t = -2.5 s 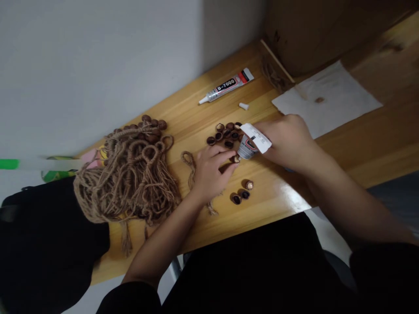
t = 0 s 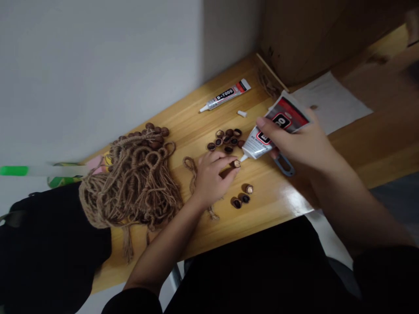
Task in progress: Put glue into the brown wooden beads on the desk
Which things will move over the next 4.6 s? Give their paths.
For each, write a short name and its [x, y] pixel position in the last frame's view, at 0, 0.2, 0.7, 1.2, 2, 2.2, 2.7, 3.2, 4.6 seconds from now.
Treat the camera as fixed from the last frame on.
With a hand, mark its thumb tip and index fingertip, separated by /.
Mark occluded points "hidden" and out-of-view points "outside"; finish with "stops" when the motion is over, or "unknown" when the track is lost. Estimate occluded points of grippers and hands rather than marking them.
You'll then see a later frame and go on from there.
large silver and red glue tube: [275, 126] [289, 117] [294, 113] [296, 109] [292, 112] [290, 113] [280, 116] [267, 128] [252, 145]
brown wooden bead: [236, 164] [237, 167] [243, 180] stops
brown wooden bead: [228, 149] [228, 149] [228, 149] [228, 149] [233, 159] [234, 154] [232, 159] [229, 164] [229, 164]
left hand: [237, 167]/[237, 161] [239, 170]/[240, 164] [247, 185]/[247, 181] [227, 162]/[228, 159] [233, 164]/[233, 163] [234, 165]/[230, 166] [238, 167]/[237, 165] [234, 165]/[232, 160] [236, 166]/[232, 161]
right hand: [257, 120]/[271, 144] [262, 112]/[281, 140] [264, 107]/[283, 137] [267, 103]/[285, 132] [264, 106]/[280, 133] [262, 109]/[280, 133] [256, 113]/[272, 132] [250, 121]/[264, 141] [244, 137]/[258, 148]

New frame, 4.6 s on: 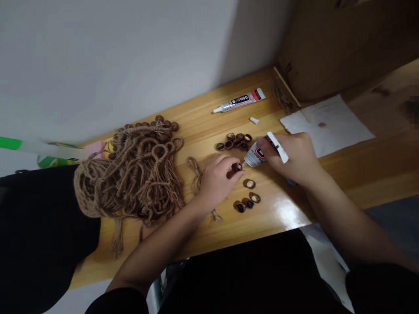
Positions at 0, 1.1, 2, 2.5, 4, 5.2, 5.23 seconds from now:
large silver and red glue tube: [263, 151] [271, 146] [266, 148] [260, 150] stops
left hand: [243, 170]/[240, 164] [245, 169]/[240, 164] [238, 166]/[242, 160] [238, 167]/[241, 155] [240, 167]/[237, 163] stops
right hand: [258, 143]/[268, 154] [260, 134]/[274, 153] [260, 137]/[271, 153] [258, 142]/[263, 152] stops

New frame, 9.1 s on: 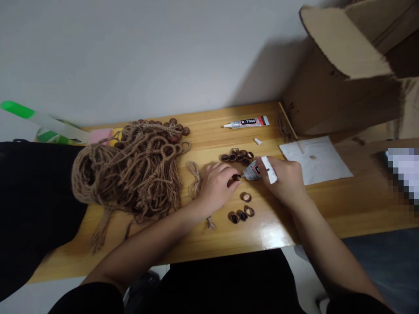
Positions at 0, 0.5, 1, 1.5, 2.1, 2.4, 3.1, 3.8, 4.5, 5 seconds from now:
right hand: [258, 162]/[261, 171] [257, 165]/[259, 171] [255, 168]/[258, 171] [258, 169]/[260, 170] [258, 170]/[259, 171] [258, 171]/[258, 172] [257, 170]/[258, 171] [257, 168]/[258, 169] stops

